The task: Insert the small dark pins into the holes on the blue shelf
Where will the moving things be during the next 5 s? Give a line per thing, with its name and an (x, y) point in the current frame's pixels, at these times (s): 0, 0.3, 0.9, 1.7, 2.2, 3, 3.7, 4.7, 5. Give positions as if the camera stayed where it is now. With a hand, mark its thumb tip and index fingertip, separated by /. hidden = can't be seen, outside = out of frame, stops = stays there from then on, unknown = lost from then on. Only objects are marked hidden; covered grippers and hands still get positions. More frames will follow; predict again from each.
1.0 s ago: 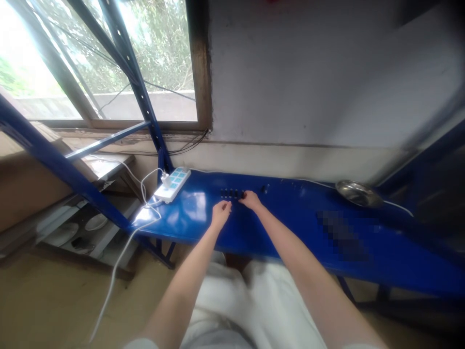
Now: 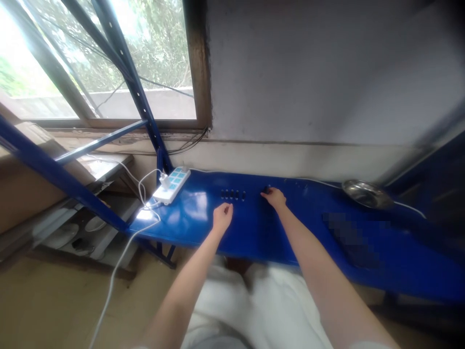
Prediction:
small dark cylindrical pin: (266, 192) (265, 194) (260, 197) (256, 193) (259, 198) (251, 197) stops
left hand: (232, 205)/(233, 212) (232, 205)/(234, 211) (256, 199)/(262, 194) (253, 192)/(251, 189) (255, 200)/(257, 197) (242, 205)/(245, 211) stops
right hand: (262, 193)/(266, 192) (261, 194)/(263, 196) (261, 200)/(263, 205) (263, 199)/(260, 201) (265, 201)/(261, 195) (250, 201)/(251, 200) (263, 205)/(263, 203) (258, 209)/(256, 206) (251, 204)/(253, 202)

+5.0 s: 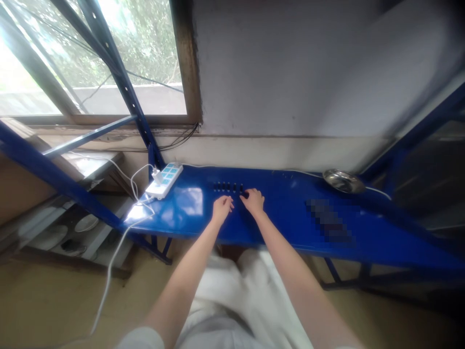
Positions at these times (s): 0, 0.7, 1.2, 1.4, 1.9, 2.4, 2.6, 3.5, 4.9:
small dark cylindrical pin: (242, 190) (239, 194) (239, 199) (238, 199) (240, 201) (240, 201) (238, 202) (233, 199) (233, 202)
left hand: (230, 197)/(233, 203) (236, 200)/(229, 186) (236, 202)/(240, 197) (233, 200)/(234, 196) (236, 201)/(237, 200) (235, 199)/(236, 205) (233, 198)/(234, 208) (226, 194)/(228, 199) (232, 200)/(233, 202)
right hand: (242, 195)/(244, 193) (240, 195)/(239, 196) (243, 200)/(240, 198) (243, 199)/(239, 196) (246, 195)/(242, 204) (245, 196)/(245, 206) (244, 197)/(245, 207) (239, 200)/(235, 199) (235, 205)/(232, 204)

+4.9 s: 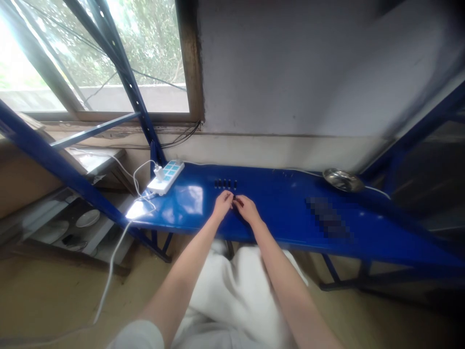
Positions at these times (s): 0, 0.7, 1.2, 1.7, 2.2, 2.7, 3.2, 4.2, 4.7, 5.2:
small dark cylindrical pin: (234, 198) (254, 180) (258, 175) stops
small dark cylindrical pin: (236, 184) (236, 184) (236, 184) (236, 184) (236, 184) (236, 186) (245, 183) stops
left hand: (232, 196)/(233, 198) (231, 195)/(232, 197) (232, 195)/(233, 197) (231, 196)/(233, 197) (231, 196)/(233, 197) (231, 196)/(233, 198) (228, 185)/(230, 187) (239, 180)/(235, 198) (245, 182)/(242, 188) (242, 181)/(243, 191)
right hand: (235, 201)/(232, 201) (252, 182)/(254, 185) (259, 179)/(259, 180) (262, 181)/(260, 180) (262, 183)/(262, 181) (233, 189)/(236, 188) (242, 188)/(240, 186) (254, 175)/(253, 196) (258, 175)/(258, 194) (257, 176)/(258, 194)

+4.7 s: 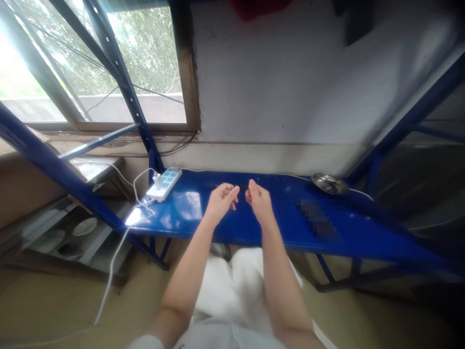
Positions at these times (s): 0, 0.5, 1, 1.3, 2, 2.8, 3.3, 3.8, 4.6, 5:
small dark cylindrical pin: (243, 189) (241, 189) (238, 192) (238, 190) (241, 184) (235, 187) (240, 192) (255, 186) stops
left hand: (238, 188)/(237, 193) (236, 187)/(237, 196) (232, 185)/(229, 202) (230, 184)/(228, 198) (222, 183)/(221, 192) (232, 187)/(230, 195) (230, 191)/(231, 190) (224, 203)/(226, 205) stops
right hand: (250, 182)/(251, 198) (249, 182)/(251, 199) (245, 187)/(247, 202) (244, 191)/(240, 194) (245, 189)/(244, 189) (232, 194)/(231, 194) (237, 193)/(239, 195) (253, 189)/(254, 191) stops

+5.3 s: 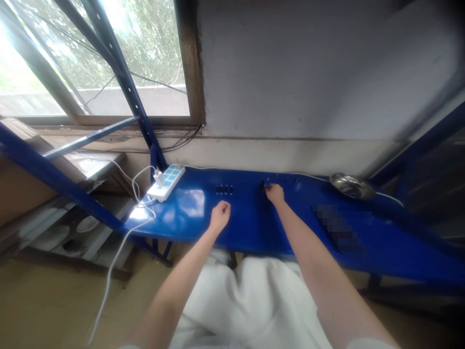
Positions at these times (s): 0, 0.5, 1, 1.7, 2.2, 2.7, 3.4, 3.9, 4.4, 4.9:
small dark cylindrical pin: (232, 189) (232, 189) (232, 189) (231, 192) (241, 201) (246, 197) (248, 200) (249, 202) (245, 200) (239, 199)
left hand: (229, 207)/(231, 208) (228, 207)/(231, 208) (227, 207)/(230, 207) (227, 206)/(229, 206) (236, 200)/(234, 188) (240, 194)/(239, 194) (243, 196)/(242, 195) (236, 192)/(236, 208) (245, 199)/(245, 202) (237, 196)/(240, 203)
right hand: (267, 190)/(266, 189) (264, 192)/(266, 190) (238, 198)/(237, 194) (231, 193)/(232, 193) (242, 204)/(239, 203) (252, 197)/(250, 192) (255, 195)/(253, 195) (254, 197)/(251, 197) (253, 197)/(250, 196) (241, 204)/(241, 204)

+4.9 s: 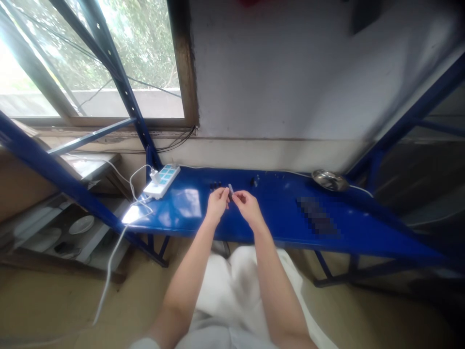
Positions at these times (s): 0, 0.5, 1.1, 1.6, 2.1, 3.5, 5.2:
small dark cylindrical pin: (230, 190) (235, 193) (239, 195) (255, 187) stops
left hand: (229, 189)/(231, 195) (233, 192)/(237, 192) (220, 197)/(219, 195) (220, 202)/(223, 201) (220, 202)/(223, 201) (220, 202)/(223, 201) (216, 199)/(212, 193)
right hand: (232, 195)/(232, 197) (230, 197)/(230, 199) (235, 194)/(237, 199) (253, 188)/(254, 192) (253, 189)/(253, 191) (257, 190)/(257, 190) (222, 193)/(223, 194)

